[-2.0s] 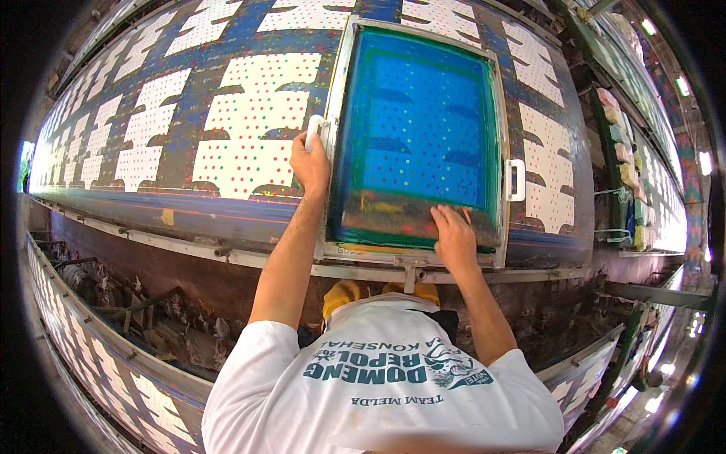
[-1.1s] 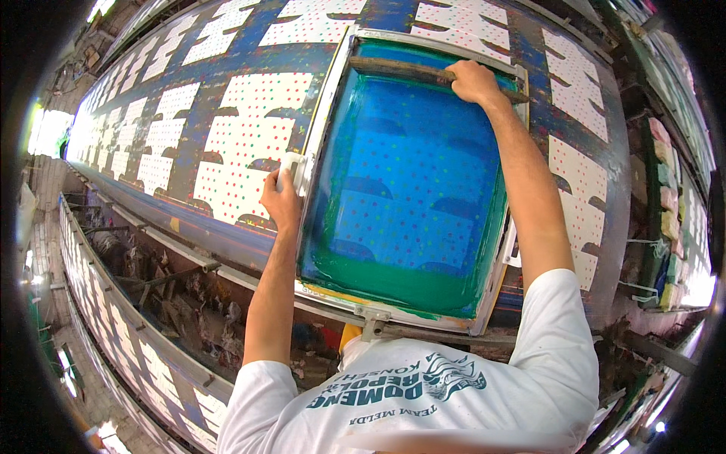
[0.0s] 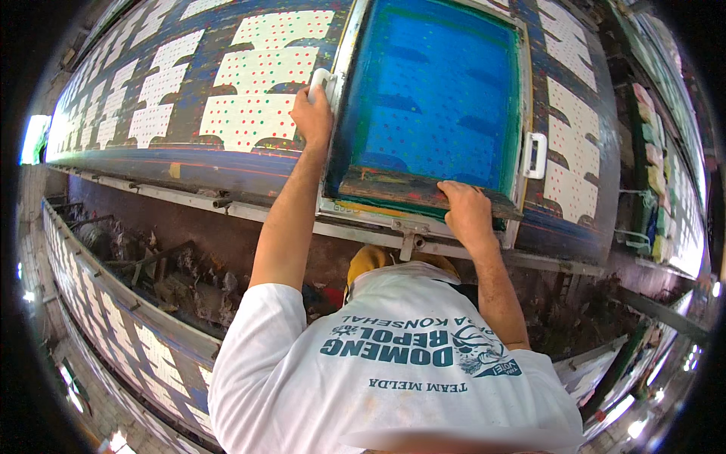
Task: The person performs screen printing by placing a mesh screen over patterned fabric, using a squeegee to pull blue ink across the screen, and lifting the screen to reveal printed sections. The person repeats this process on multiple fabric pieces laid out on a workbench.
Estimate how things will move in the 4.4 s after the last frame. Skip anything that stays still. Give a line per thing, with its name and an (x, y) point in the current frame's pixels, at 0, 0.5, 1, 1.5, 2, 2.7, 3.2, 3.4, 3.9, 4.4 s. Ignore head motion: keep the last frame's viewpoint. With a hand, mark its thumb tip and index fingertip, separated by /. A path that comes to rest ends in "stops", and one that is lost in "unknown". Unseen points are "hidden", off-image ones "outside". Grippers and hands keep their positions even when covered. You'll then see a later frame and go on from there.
blue mesh printing screen with metal frame and white handles: (431, 111) (434, 104) (432, 101) (424, 102) (439, 100) (521, 116) (576, 152) (577, 157) (568, 159) (555, 150)
paint-stained wooden squeegee: (429, 193) (427, 203) (417, 217) (420, 219) (418, 219) (496, 223) (556, 240) (555, 244) (549, 239) (554, 236)
left hand: (318, 87)/(313, 90) (319, 86)/(313, 88) (309, 84)/(303, 91) (302, 88)/(300, 97) (304, 94)/(301, 101) (380, 66)/(375, 75) (491, 114)/(487, 119) (492, 123)/(489, 126) (483, 125)/(472, 122) (487, 127)/(477, 125)
right hand: (454, 199)/(443, 183) (453, 220)/(439, 196) (459, 249)/(456, 227) (536, 191)/(540, 180) (538, 172)/(532, 163) (587, 181)/(580, 174) (611, 204)/(607, 197) (610, 207)/(606, 200) (606, 207)/(602, 199) (574, 249)/(575, 230)

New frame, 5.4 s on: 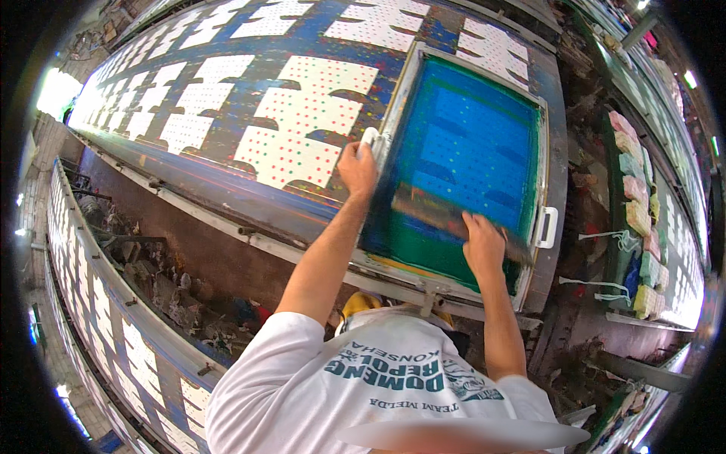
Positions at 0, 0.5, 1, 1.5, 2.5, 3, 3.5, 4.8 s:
blue mesh printing screen with metal frame and white handles: (465, 170) (461, 177) (460, 178) (463, 182) (456, 177) (450, 170) (457, 172) (583, 185)
paint-stained wooden squeegee: (459, 224) (486, 112) (488, 95) (469, 201) (449, 282) (473, 284) (473, 284) (606, 270)
left hand: (364, 144)/(362, 145) (355, 146)/(352, 150) (353, 146)/(348, 153) (361, 139)/(356, 145) (353, 138)/(340, 136) (347, 135)/(337, 144) (350, 140)/(342, 146) (499, 116)/(495, 125)
right hand: (476, 239)/(468, 216) (491, 117)/(485, 108) (493, 97)/(486, 91) (483, 206)/(469, 194) (444, 297)/(446, 273) (428, 226)/(387, 218) (477, 249)/(457, 245) (621, 231)/(617, 221)

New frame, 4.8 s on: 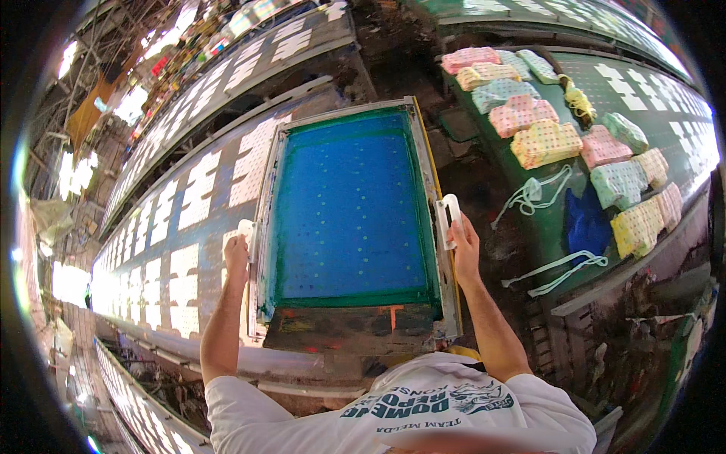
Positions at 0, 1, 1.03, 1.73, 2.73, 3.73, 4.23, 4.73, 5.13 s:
blue mesh printing screen with metal frame and white handles: (349, 221) (395, 63) (394, 59) (363, 17) outside outside outside outside outside
paint-stained wooden squeegee: (349, 329) (389, 74) (389, 68) (365, 9) outside outside outside outside outside
left hand: (242, 235)/(245, 242) (308, 75)/(309, 74) (309, 71)/(311, 70) (302, 27)/(305, 28) (324, 5)/(325, 6) outside outside outside outside
right hand: (454, 221)/(451, 207) (477, 68)/(477, 66) (477, 65)/(477, 62) (429, 17)/(431, 15) outside outside outside outside outside

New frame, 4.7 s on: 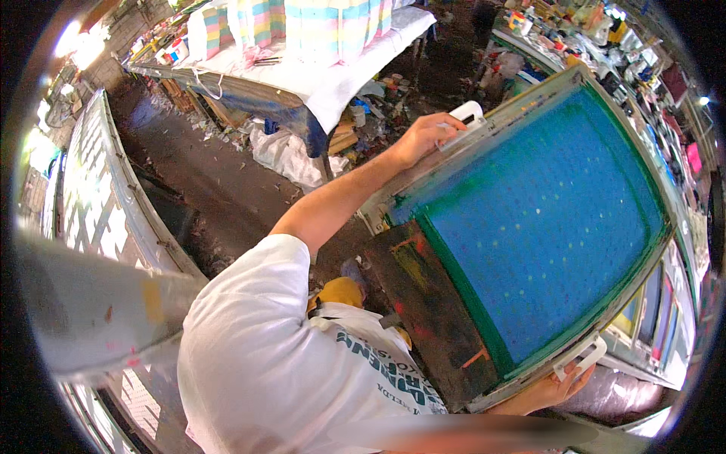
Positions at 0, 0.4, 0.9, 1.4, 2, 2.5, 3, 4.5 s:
blue mesh printing screen with metal frame and white handles: (528, 238) (413, 81) (222, 27) (157, 46) (134, 99) (169, 211) (172, 210) (184, 222)
paint-stained wooden squeegee: (433, 316) (376, 207) (287, 138) (254, 139) (276, 142) (282, 161) (287, 163) (272, 172)
left hand: (453, 135)/(464, 133) (308, 40)/(322, 35) (128, 105)/(136, 94) (63, 172)/(70, 160) (65, 313)/(65, 292) (243, 394)/(229, 381) (261, 368)/(251, 355) (250, 357)/(245, 350)
right hand: (580, 369)/(592, 360) (564, 179)/(576, 170) outside outside outside (162, 96)/(148, 99) (177, 109)/(166, 113) (175, 118)/(165, 122)

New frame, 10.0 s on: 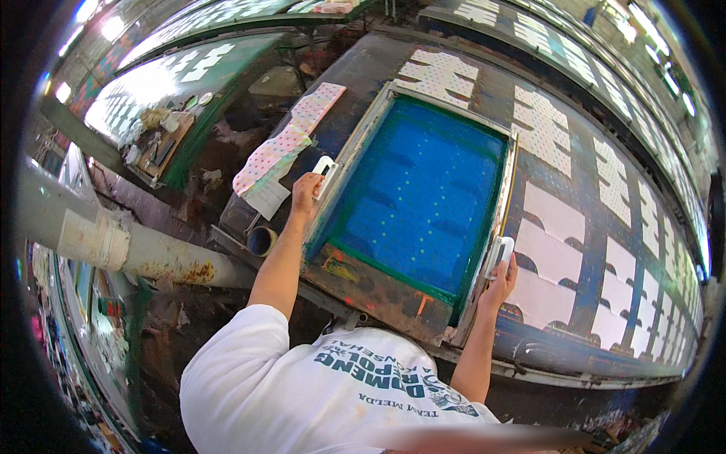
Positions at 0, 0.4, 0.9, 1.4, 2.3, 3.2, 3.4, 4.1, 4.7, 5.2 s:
paint-stained wooden squeegee: (378, 292) (378, 292) (378, 292) (378, 292) (378, 292) (379, 280) (397, 266) (391, 293) (418, 211) (445, 142)
left hand: (317, 176)/(323, 179) (315, 174)/(320, 178) (312, 174)/(318, 177) (313, 173)/(318, 174) (316, 173)/(316, 161) (325, 172)/(324, 160) (328, 174)/(324, 160) (328, 179)/(322, 163) (324, 179)/(319, 169) (323, 181)/(317, 172)
right hand: (503, 262)/(512, 253) (502, 262)/(510, 253) (501, 262)/(507, 253) (509, 261)/(507, 251) (505, 268)/(507, 261) (410, 311)/(393, 289) (412, 284)/(406, 266) (405, 304)/(399, 287) (426, 218)/(424, 204) (450, 144)/(449, 138)

